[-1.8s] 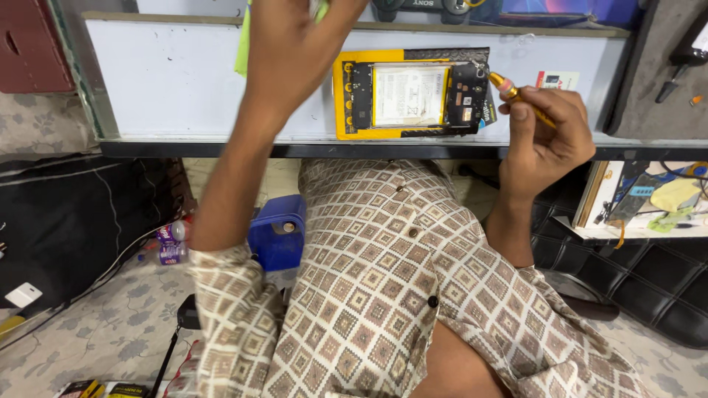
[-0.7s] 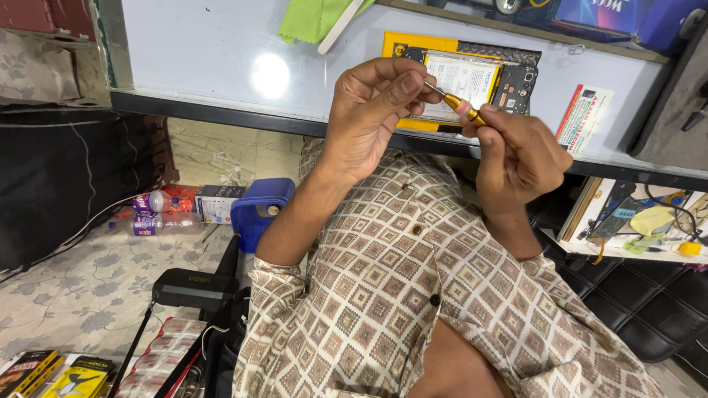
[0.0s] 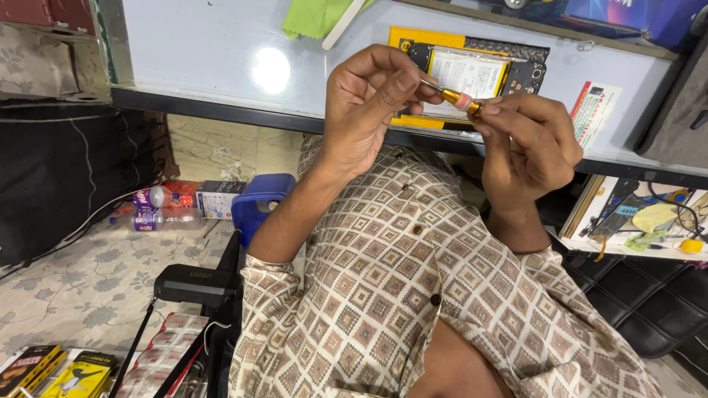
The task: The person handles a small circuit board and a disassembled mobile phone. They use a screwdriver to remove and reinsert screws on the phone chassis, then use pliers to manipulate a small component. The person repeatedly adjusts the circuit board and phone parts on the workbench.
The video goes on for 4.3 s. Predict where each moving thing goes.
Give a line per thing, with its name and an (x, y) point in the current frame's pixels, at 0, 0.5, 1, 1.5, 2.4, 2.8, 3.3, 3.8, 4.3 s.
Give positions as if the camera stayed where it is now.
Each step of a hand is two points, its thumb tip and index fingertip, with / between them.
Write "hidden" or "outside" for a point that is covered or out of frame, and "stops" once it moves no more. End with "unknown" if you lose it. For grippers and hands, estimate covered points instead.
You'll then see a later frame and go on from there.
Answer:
gold precision screwdriver: (485, 112) (487, 119) (486, 118) (452, 81) (443, 67) (428, 74) (425, 80) (435, 82) (442, 83)
left hand: (408, 77)/(414, 73) (409, 87)/(416, 80) (405, 85)/(411, 78) (415, 87)/(412, 72) (430, 116)/(407, 40) (430, 114)/(409, 18) (425, 120)/(405, 11) (429, 121)/(403, 14) (427, 121)/(408, 15)
right hand: (479, 108)/(491, 110) (484, 114)/(492, 119) (482, 116)/(498, 110) (460, 80)/(470, 81) (427, 76)/(457, 62) (426, 80)/(447, 57) (424, 101)/(420, 75) (421, 104)/(441, 80) (419, 102)/(429, 81)

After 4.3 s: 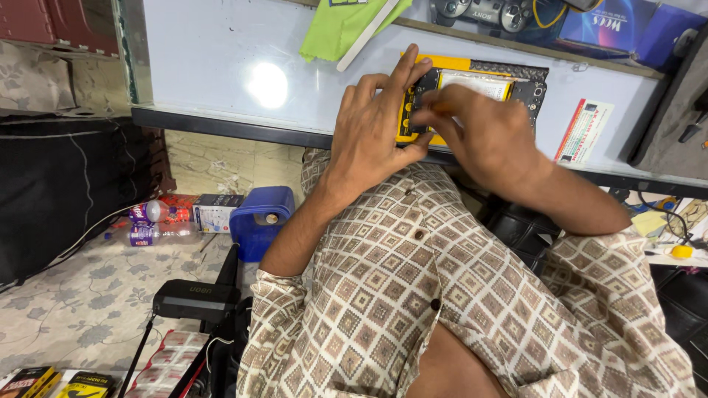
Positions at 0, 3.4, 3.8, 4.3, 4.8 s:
gold precision screwdriver: (440, 106) (595, 132) (632, 136) (599, 145) (481, 101)
right hand: (419, 124)/(429, 104) (561, 115)/(650, 134) (602, 124)/(699, 148) (561, 128)/(666, 152) (477, 100)/(500, 95)

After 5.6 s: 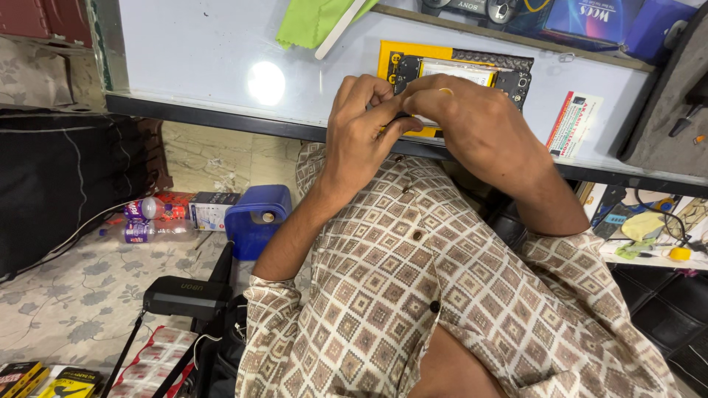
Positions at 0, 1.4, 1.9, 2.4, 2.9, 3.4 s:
gold precision screwdriver: (429, 99) (453, 85) (448, 90) (443, 95) (439, 99) (489, 110)
left hand: (415, 124)/(412, 101) (426, 138)/(414, 62) (426, 137)/(416, 61) (423, 136)/(415, 60) (425, 135)/(414, 60) (430, 138)/(406, 39)
right hand: (428, 113)/(417, 99) (428, 109)/(447, 83) (427, 118)/(436, 98) (427, 125)/(433, 99) (425, 119)/(431, 94) (463, 114)/(486, 93)

